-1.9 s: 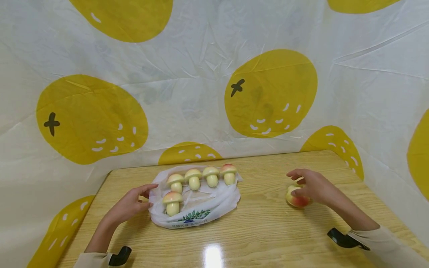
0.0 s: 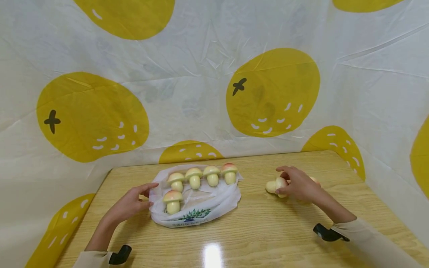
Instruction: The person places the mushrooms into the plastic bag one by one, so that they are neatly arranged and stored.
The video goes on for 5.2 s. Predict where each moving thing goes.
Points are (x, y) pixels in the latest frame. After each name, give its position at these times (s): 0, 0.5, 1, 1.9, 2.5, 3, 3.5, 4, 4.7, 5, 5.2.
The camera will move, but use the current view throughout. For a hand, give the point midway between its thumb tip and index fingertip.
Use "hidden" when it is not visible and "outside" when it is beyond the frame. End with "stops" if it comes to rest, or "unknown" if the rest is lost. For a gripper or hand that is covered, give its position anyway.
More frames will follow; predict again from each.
cream toy mushroom with pink-tipped cap: (277, 187) (274, 185) (274, 186) (272, 186) (269, 180) (260, 177) (247, 176) (236, 177) (219, 178) (212, 180) (208, 182)
right hand: (281, 182) (278, 182) (276, 182) (273, 184) (270, 177) (262, 174) (249, 174) (237, 176) (220, 176) (212, 178) (208, 180)

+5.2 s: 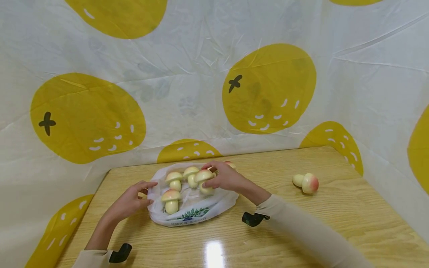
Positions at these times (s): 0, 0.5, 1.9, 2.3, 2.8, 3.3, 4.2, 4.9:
cream toy mushroom with pink-tipped cap: (205, 181) (198, 186) (192, 196) stops
right hand: (205, 179) (199, 185) (196, 194) (199, 194) (210, 189) (232, 182) (265, 174) (288, 169)

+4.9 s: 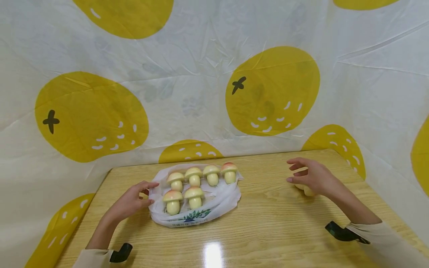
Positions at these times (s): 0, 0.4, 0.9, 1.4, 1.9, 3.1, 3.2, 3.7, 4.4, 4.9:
cream toy mushroom with pink-tipped cap: (308, 188) (308, 188) (308, 188) (304, 183) (302, 181) (302, 185) (302, 185) (300, 185) (285, 178) (268, 174)
right hand: (291, 172) (302, 172) (309, 177) (310, 177) (310, 178) (304, 179) (304, 179) (302, 180) (287, 174) (270, 169)

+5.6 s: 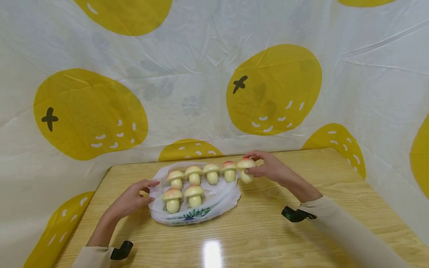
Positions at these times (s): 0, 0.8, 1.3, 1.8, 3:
cream toy mushroom with pink-tipped cap: (246, 170) (228, 170) (220, 175) (214, 182) hidden
right hand: (249, 166) (231, 167) (221, 172) (216, 181) unknown

